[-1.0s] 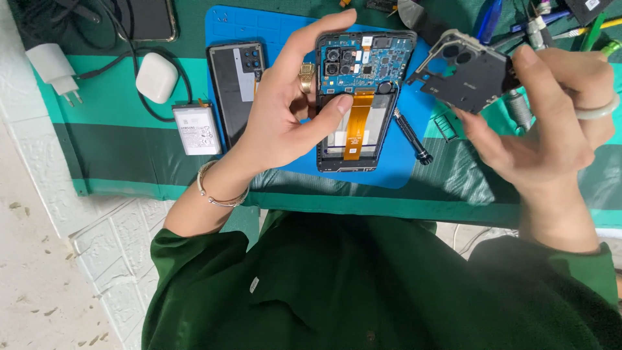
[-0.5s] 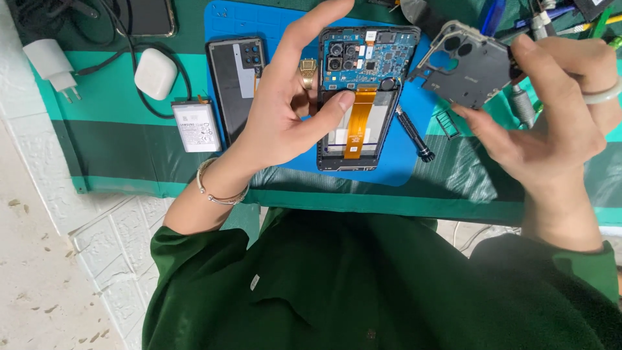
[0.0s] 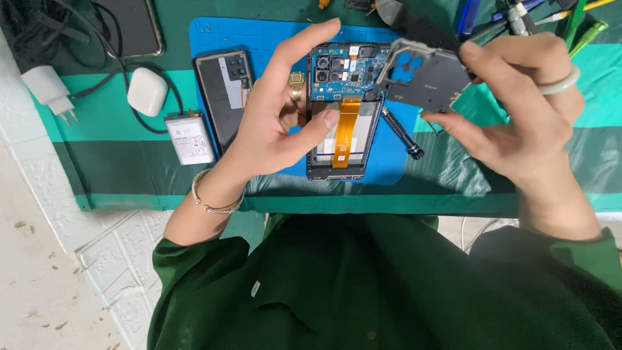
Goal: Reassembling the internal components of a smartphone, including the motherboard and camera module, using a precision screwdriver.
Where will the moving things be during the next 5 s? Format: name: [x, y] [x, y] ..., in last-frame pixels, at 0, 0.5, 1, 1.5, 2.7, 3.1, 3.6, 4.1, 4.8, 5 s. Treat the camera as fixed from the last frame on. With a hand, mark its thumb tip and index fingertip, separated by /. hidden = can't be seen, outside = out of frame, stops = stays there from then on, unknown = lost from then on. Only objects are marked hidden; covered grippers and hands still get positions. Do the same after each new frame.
open smartphone with orange ribbon cable: [346, 111] [353, 116] [347, 108] [344, 109] [359, 132] [359, 133] [363, 132] [365, 122] [368, 119] [371, 121]
black motherboard cover with camera cutouts: [426, 78] [413, 83] [419, 78] [416, 80] [379, 97] [379, 98] [381, 100] [376, 136] [376, 136] [381, 129]
left hand: [333, 107]/[328, 40] [339, 111]/[337, 41] [327, 102]/[330, 38] [324, 101]/[327, 41] [357, 127]/[363, 66] [357, 125]/[363, 68] [361, 132]/[365, 72] [352, 122]/[359, 58] [353, 128]/[360, 58] [361, 131]/[357, 55]
right hand: [429, 119]/[469, 50] [425, 123]/[454, 56] [431, 122]/[459, 51] [427, 118]/[453, 52] [392, 128]/[411, 68] [394, 125]/[412, 70] [397, 119]/[418, 78] [407, 145]/[403, 140] [410, 155]/[405, 142] [421, 129]/[425, 115]

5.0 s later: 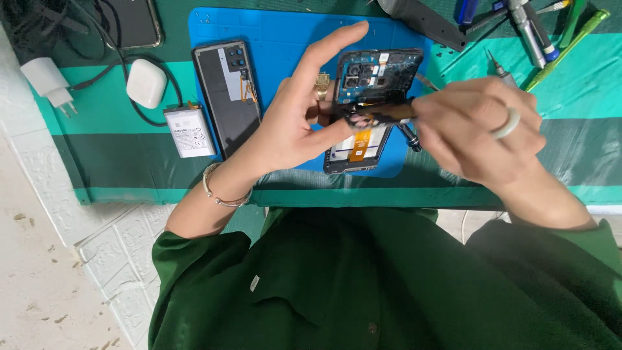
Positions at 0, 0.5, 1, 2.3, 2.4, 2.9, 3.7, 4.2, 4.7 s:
open smartphone with orange ribbon cable: [370, 107] [372, 118] [370, 121] [367, 136] [367, 141] [382, 158] [383, 127] [376, 140] [380, 160]
black motherboard cover with camera cutouts: [381, 115] [386, 92] [385, 94] [380, 115] [380, 123] [390, 154] [397, 96] [384, 111] [384, 148]
left hand: [360, 118]/[356, 37] [355, 107]/[377, 67] [356, 105]/[366, 85] [363, 120]/[377, 102] [347, 110]/[370, 100] [359, 153]/[379, 141] [364, 112]/[365, 127] [377, 136]/[391, 91] [385, 153]/[393, 136]
right hand: [421, 115]/[425, 101] [411, 97]/[425, 73] [411, 103]/[416, 93] [408, 116]/[403, 120] [408, 128]/[404, 118] [409, 162]/[405, 145] [423, 102]/[411, 107] [389, 128]/[393, 135] [410, 154]/[412, 148]

